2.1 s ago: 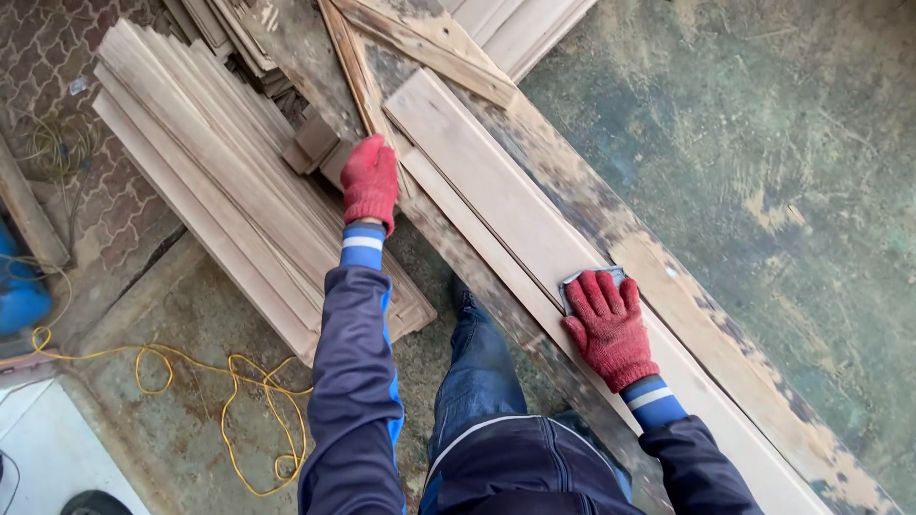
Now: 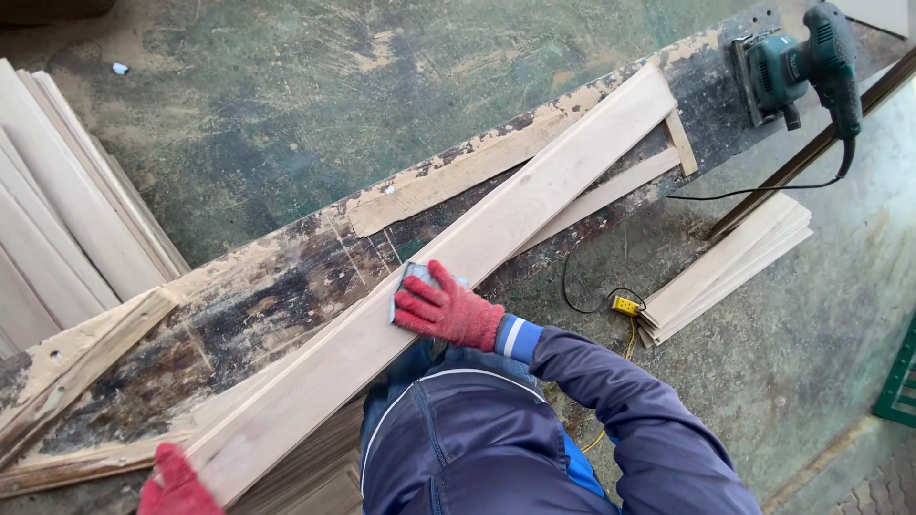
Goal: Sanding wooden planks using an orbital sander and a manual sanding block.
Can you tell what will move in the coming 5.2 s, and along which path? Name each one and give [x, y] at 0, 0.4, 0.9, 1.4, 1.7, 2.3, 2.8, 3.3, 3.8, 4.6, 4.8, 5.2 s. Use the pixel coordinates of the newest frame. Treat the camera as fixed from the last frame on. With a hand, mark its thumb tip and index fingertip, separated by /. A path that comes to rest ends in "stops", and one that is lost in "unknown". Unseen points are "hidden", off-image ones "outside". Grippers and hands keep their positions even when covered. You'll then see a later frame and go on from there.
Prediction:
long pale wooden plank: [437, 279] [468, 259] [388, 287] [376, 317] [372, 320] [369, 328] [379, 323] [384, 295] [388, 290] [415, 282] stops
blue-grey hand sanding block: [418, 293] [457, 264] [383, 286] [266, 384] [255, 394] [216, 442] [209, 441] [239, 421] [265, 388] [324, 349] [316, 355] [349, 337]
left hand: [178, 444]/[184, 475] [218, 414]/[220, 420] [214, 387]/[181, 398] [235, 388]/[202, 380] [228, 387]/[214, 380] [226, 376]/[222, 372] [223, 379]/[221, 378] [225, 373]/[223, 372] [214, 380]/[204, 374] [243, 332]/[192, 324] stops
right hand: [412, 313]/[389, 313] [459, 295]/[435, 272] [408, 324]/[372, 300] [285, 425]/[253, 396] [270, 437]/[236, 401] [230, 469]/[211, 456] [229, 465]/[203, 469] [265, 440]/[235, 440] [305, 397]/[249, 418] [351, 369]/[306, 368] [339, 375]/[302, 364] [368, 357]/[329, 349]

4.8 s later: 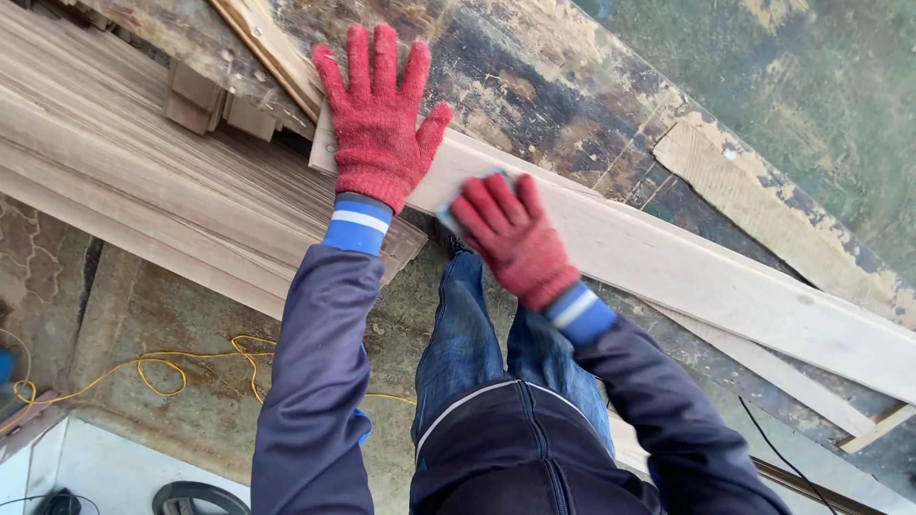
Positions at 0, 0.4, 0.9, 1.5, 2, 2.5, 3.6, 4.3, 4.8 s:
long pale wooden plank: [615, 250] [616, 255] [607, 245] [593, 249] [621, 253] [614, 222] stops
blue-grey hand sanding block: [477, 203] [512, 221] [644, 266] [607, 269] [460, 195] [692, 272] [678, 253] [699, 252] [838, 311]
left hand: [447, 103]/[420, 39] [449, 108]/[424, 39] [446, 112]/[424, 43] [441, 111]/[419, 43] [446, 111]/[423, 39] [560, 127]/[567, 70] [643, 155]/[647, 103] [634, 145]/[641, 93] [669, 177]/[704, 133]
right hand: [470, 237]/[462, 198] [501, 249]/[491, 212] [614, 285]/[625, 253] [573, 282]/[585, 254] [454, 228]/[450, 186] [667, 291]/[686, 257] [653, 274]/[675, 240] [682, 280]/[702, 243] [808, 324]/[825, 298]

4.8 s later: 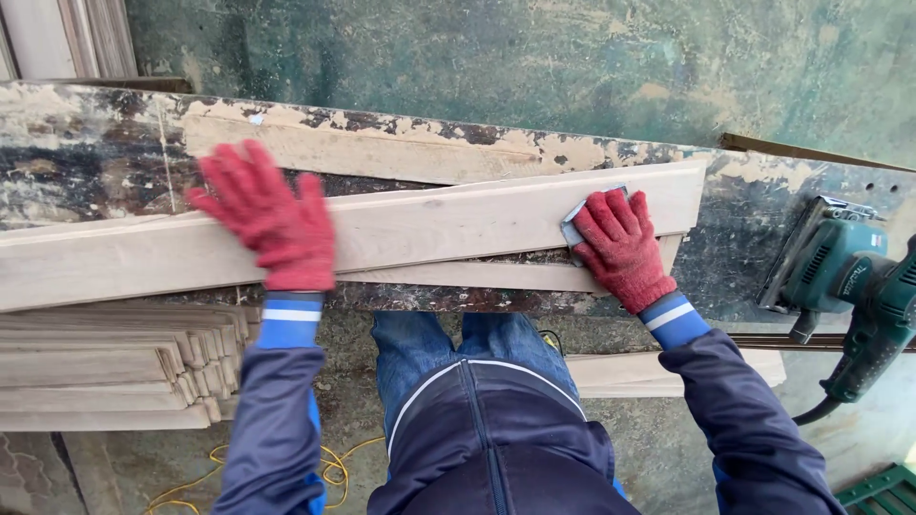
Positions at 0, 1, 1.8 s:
long pale wooden plank: [308, 240] [308, 240] [331, 213]
blue-grey hand sanding block: [594, 220] [656, 207] [664, 212]
left hand: [316, 178]/[259, 137] [418, 194]/[378, 150] [412, 201]/[372, 131]
right hand: [571, 249]/[574, 213] [626, 236]/[631, 205] [643, 231]/[654, 206]

